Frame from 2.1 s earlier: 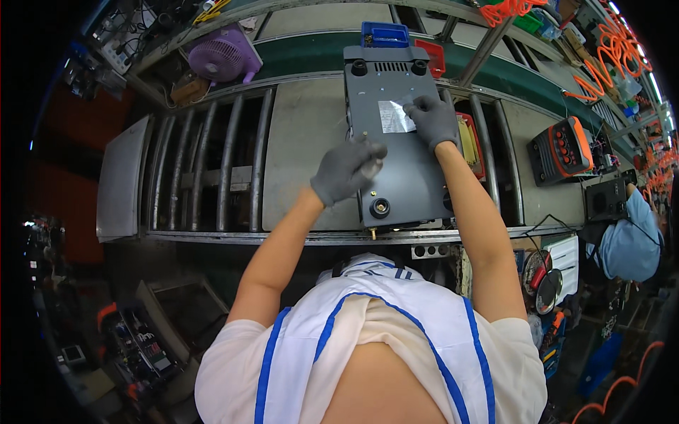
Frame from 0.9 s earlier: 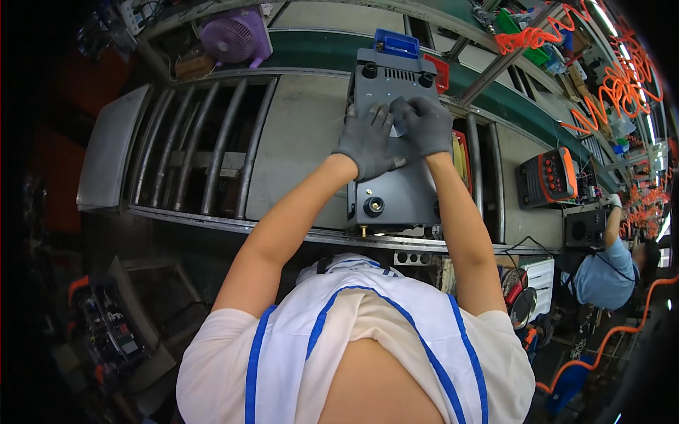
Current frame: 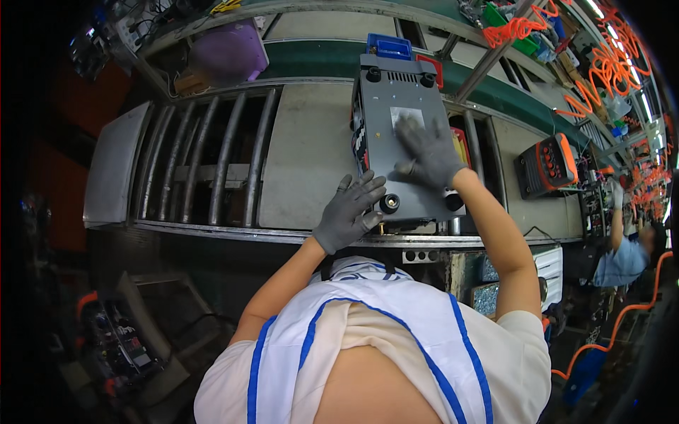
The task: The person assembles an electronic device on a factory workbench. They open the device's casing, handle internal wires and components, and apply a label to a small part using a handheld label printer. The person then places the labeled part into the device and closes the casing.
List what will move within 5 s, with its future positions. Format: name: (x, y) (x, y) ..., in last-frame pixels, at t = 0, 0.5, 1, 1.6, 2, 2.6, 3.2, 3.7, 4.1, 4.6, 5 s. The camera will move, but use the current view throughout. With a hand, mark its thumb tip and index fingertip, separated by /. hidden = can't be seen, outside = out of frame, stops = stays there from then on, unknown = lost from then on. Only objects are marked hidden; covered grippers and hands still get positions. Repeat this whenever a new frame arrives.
gray and orange welding machine: (403, 143) (403, 143) (407, 147) (395, 134) (351, 147) (354, 157) (358, 152) (361, 164) (357, 149) (367, 113) (352, 118)
left hand: (378, 213)/(385, 191) (424, 161)/(426, 128) (393, 93)/(389, 69) (396, 212)/(392, 206) (331, 204)/(331, 193) (340, 232)/(350, 245) (309, 135)/(326, 135) (320, 113)/(330, 117) (312, 106)/(320, 108) (302, 91)/(314, 93) (326, 166)/(339, 171)
right hand: (399, 169)/(404, 123) (474, 161)/(469, 157) (455, 213)/(447, 203) (457, 197)/(449, 187) (392, 211)/(400, 202) (397, 241)/(405, 227) (443, 170)/(450, 159) (444, 143)/(436, 146) (442, 110)/(440, 115) (458, 111)/(452, 119) (441, 124)/(441, 119)

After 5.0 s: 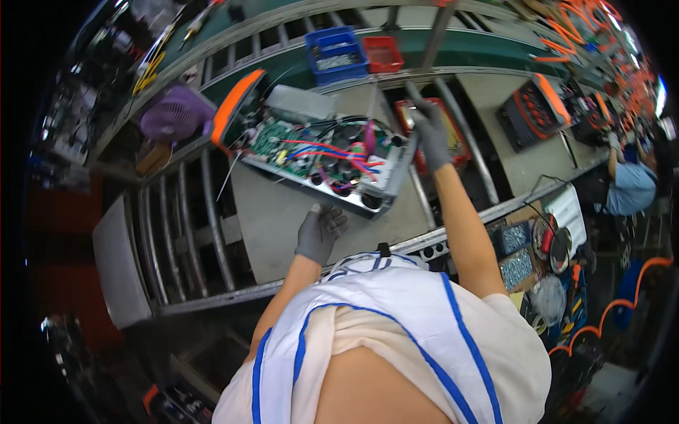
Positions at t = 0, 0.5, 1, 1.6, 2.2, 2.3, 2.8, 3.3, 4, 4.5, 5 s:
gray and orange welding machine: (316, 143) (308, 146) (333, 183) stops
black-handled wire cutters: hidden (522, 351) (522, 351) (522, 351) (518, 338) (497, 323) (432, 305) (427, 244) (391, 226) (407, 194) (378, 172)
white cable tie ends: hidden hidden hidden hidden hidden hidden (396, 197) (396, 197) (376, 197) (389, 124) hidden
left hand: (310, 205)/(325, 203) (300, 186)/(309, 185) (263, 200)/(263, 193) (299, 207)/(295, 201) (298, 202)/(294, 195) (280, 197)/(278, 189) (390, 230)/(399, 190) (358, 249)/(360, 236) (377, 197)/(369, 194) (389, 132)/(388, 137) (361, 168)/(354, 159)
right hand: (413, 118)/(410, 112) (402, 141)/(400, 143) (397, 256)/(400, 234) (509, 350)/(509, 352) (508, 341)/(513, 343) (490, 331)/(492, 327) (428, 330)/(421, 299) (416, 272)/(424, 238) (390, 250)/(381, 214) (399, 221)/(400, 192) (378, 186)/(375, 170)

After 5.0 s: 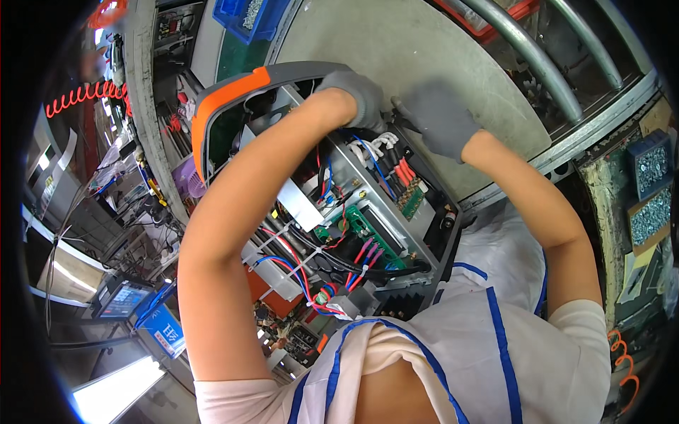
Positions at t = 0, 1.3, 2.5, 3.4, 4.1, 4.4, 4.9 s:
black-handled wire cutters: (403, 114) (398, 110) (347, 112) (342, 115) (297, 105) (283, 97) (282, 96)
white cable tie ends: hidden hidden (326, 84) (330, 86) (285, 81) (261, 79) (252, 44)
left hand: (375, 124)/(364, 108) (324, 71)/(324, 67) (317, 85)/(316, 77) (320, 84)/(320, 76) (186, 65)/(188, 55) (262, 84)/(258, 61) (257, 53)/(256, 40)
right hand: (423, 120)/(407, 99) (415, 127)/(404, 99) (359, 140)/(350, 104) (351, 140)/(350, 125) (331, 115)/(314, 78) (307, 108)/(296, 76) (307, 97)/(289, 74)

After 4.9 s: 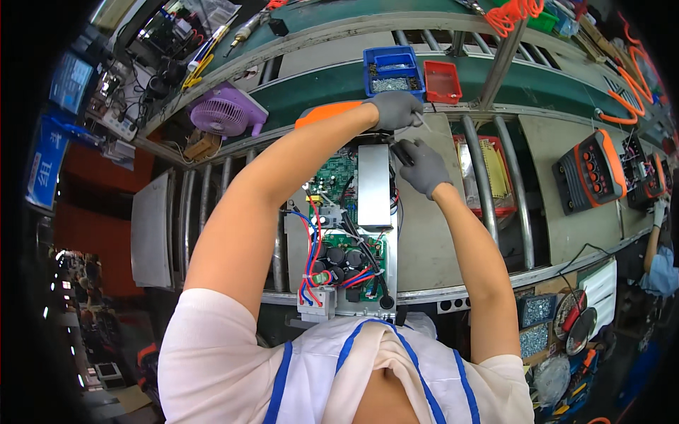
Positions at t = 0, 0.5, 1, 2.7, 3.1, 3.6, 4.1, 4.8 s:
black-handled wire cutters: (401, 153) (406, 226) (391, 250) (350, 149) (351, 151) (347, 153) (336, 149) (335, 153)
white cable tie ends: (421, 120) (274, 132) (364, 209) (326, 132) (332, 124) (321, 127) (287, 151) (314, 142)
left hand: (417, 125)/(417, 118) (278, 150)/(294, 143) (364, 231)/(362, 203) (324, 137)/(321, 122) (335, 129)/(335, 125) (321, 123)/(319, 120) (297, 147)/(301, 146) (317, 142)/(325, 143)
right hand: (402, 165)/(403, 146) (425, 238)/(407, 199) (410, 262)/(390, 225) (358, 164)/(367, 140) (354, 168)/(367, 148) (353, 171)/(359, 148) (352, 162)/(351, 137) (350, 168)/(352, 156)

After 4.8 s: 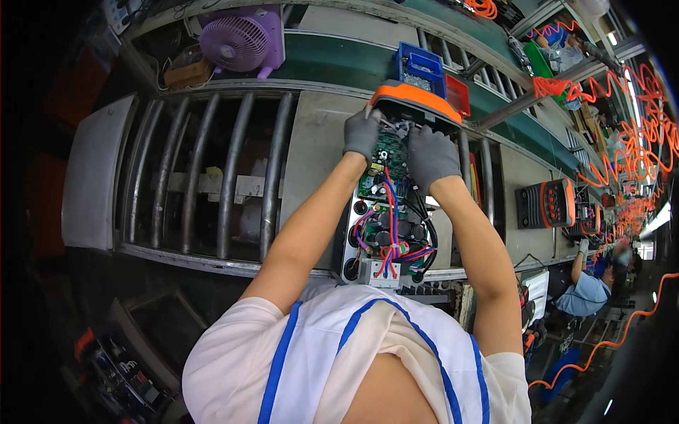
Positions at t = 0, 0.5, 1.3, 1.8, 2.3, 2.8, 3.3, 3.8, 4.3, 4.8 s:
black-handled wire cutters: (405, 131) hidden hidden hidden (412, 128) (376, 160) (369, 170) (404, 132) (526, 226) (517, 319)
white cable tie ends: (369, 110) (354, 118) hidden hidden (359, 165) (372, 179) (365, 175) (275, 230) (256, 232) hidden
left hand: (376, 112)/(377, 115) (357, 120)/(353, 122) (350, 159)/(359, 156) (436, 200)/(436, 203) (366, 168)/(369, 177) (374, 178)/(379, 188) (371, 177)/(380, 182) (252, 203)/(259, 209) (246, 216)/(255, 218) (246, 219)/(251, 217)
right hand: (419, 150)/(421, 140) (399, 128)/(397, 110) (387, 138)/(393, 131) (482, 186)/(484, 187) (420, 149)/(412, 115) (401, 159)/(394, 154) (395, 165)/(392, 163) (420, 141)/(394, 114) (520, 235)/(529, 211) (525, 310)/(529, 295)

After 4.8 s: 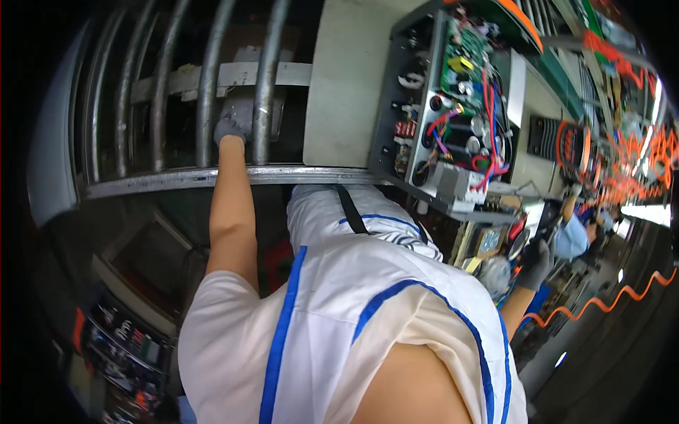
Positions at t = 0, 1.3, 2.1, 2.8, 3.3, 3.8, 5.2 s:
gray and orange welding machine: (462, 111) (457, 109) (465, 99) (485, 104) (504, 97) stops
left hand: (229, 113)/(234, 111) (443, 191)/(427, 163) (453, 152)/(443, 149) unknown
right hand: (542, 244)/(546, 230) (461, 275)/(468, 273) (497, 203)/(497, 194) (524, 204)/(512, 201) unknown

